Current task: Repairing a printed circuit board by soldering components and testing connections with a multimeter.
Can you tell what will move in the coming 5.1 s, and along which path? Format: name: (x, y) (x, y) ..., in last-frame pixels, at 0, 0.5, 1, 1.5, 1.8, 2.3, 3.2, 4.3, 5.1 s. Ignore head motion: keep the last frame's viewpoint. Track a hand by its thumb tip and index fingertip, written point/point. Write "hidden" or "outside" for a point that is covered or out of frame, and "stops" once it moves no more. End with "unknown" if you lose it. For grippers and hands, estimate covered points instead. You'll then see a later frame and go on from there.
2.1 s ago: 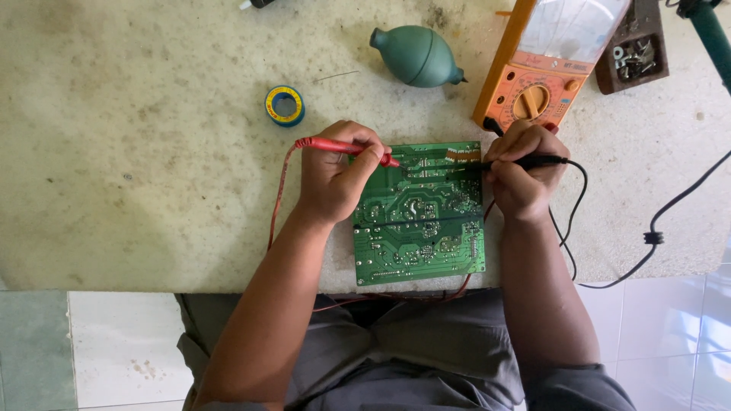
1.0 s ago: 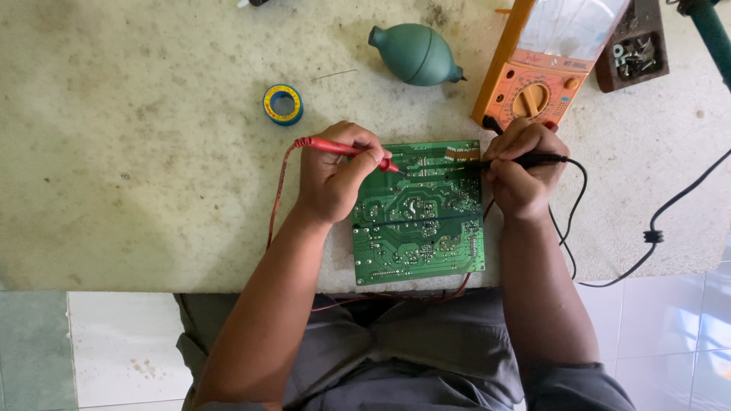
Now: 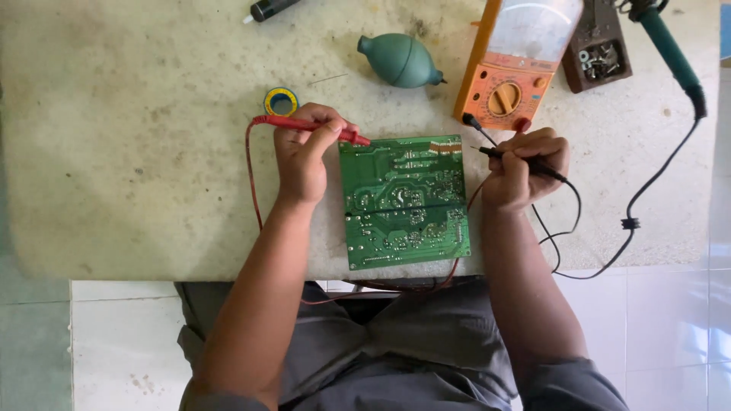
red multimeter probe: (314, 127) (237, 63) (327, 150) (333, 149) (335, 147) (336, 148) (342, 151) stops
black multimeter probe: (521, 162) (524, 155) (498, 149) (487, 165) (476, 164) stops
left hand: (343, 124)/(346, 129) (252, 41)/(255, 34) (350, 139)/(352, 144) (358, 143)/(360, 152) (360, 143)/(363, 154) (362, 144)/(365, 152) (369, 148)/(372, 155) stops
right hand: (508, 152)/(527, 164) (512, 147)/(521, 155) (488, 146)/(498, 149) (471, 167)/(487, 167) (466, 164)/(477, 162) (466, 163)/(477, 161) (465, 161)/(478, 161) (464, 162)/(476, 161) (461, 167)/(473, 164)

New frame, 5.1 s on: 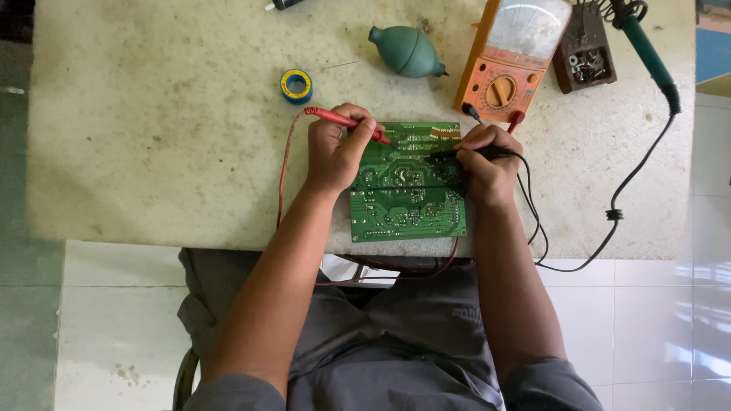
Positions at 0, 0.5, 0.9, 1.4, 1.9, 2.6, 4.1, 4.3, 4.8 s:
black multimeter probe: (471, 153) (470, 154) (470, 154) (470, 153) (469, 154) (469, 153) (468, 152) (469, 152) (500, 147)
right hand: (457, 152)/(469, 151) (455, 153)/(466, 150) (454, 153)/(466, 151) (455, 152)/(467, 150) (456, 152)/(466, 150) (455, 152)/(466, 150) (456, 152)/(467, 149) (455, 152)/(466, 150) (506, 148)/(507, 136)

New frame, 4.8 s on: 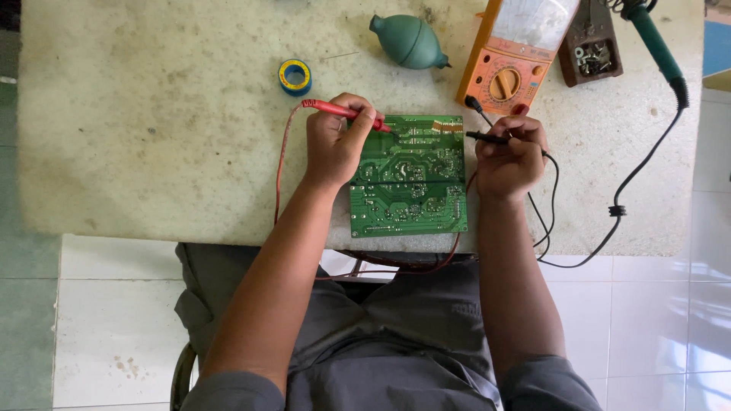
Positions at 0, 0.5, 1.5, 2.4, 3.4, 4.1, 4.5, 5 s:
right hand: (509, 142)/(510, 130) (494, 149)/(514, 153) (487, 150)/(505, 152) stops

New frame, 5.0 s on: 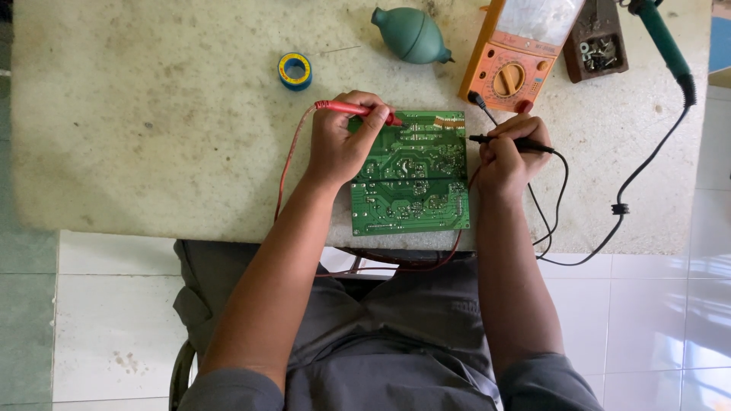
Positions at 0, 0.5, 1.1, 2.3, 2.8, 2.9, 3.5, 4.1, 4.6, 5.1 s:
black multimeter probe: (509, 143) (508, 143) (508, 143) (492, 141) stops
right hand: (490, 145)/(507, 147) (490, 145)/(506, 147) (491, 144)/(507, 147) (474, 142)/(486, 142) (475, 142)/(487, 144) (474, 142)/(485, 143) (474, 141)/(485, 142) (474, 141)/(486, 141) (475, 141)/(486, 141) (469, 147)/(482, 144)

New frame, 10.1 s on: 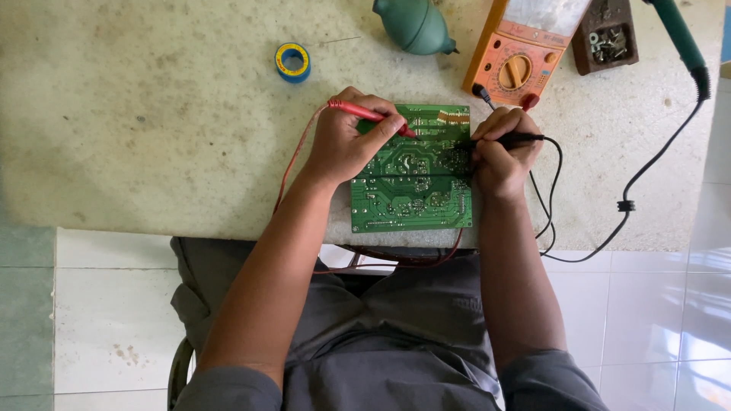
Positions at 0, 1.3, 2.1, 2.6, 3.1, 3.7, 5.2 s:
black multimeter probe: (499, 140) (496, 141) (490, 139) (484, 142) (482, 146) (482, 155) (479, 155)
right hand: (476, 144)/(492, 145) (473, 145)/(491, 143) (468, 143)/(484, 141) (460, 144)/(476, 142) (458, 145)/(473, 145) (460, 150)/(472, 153) (462, 151)/(475, 156)

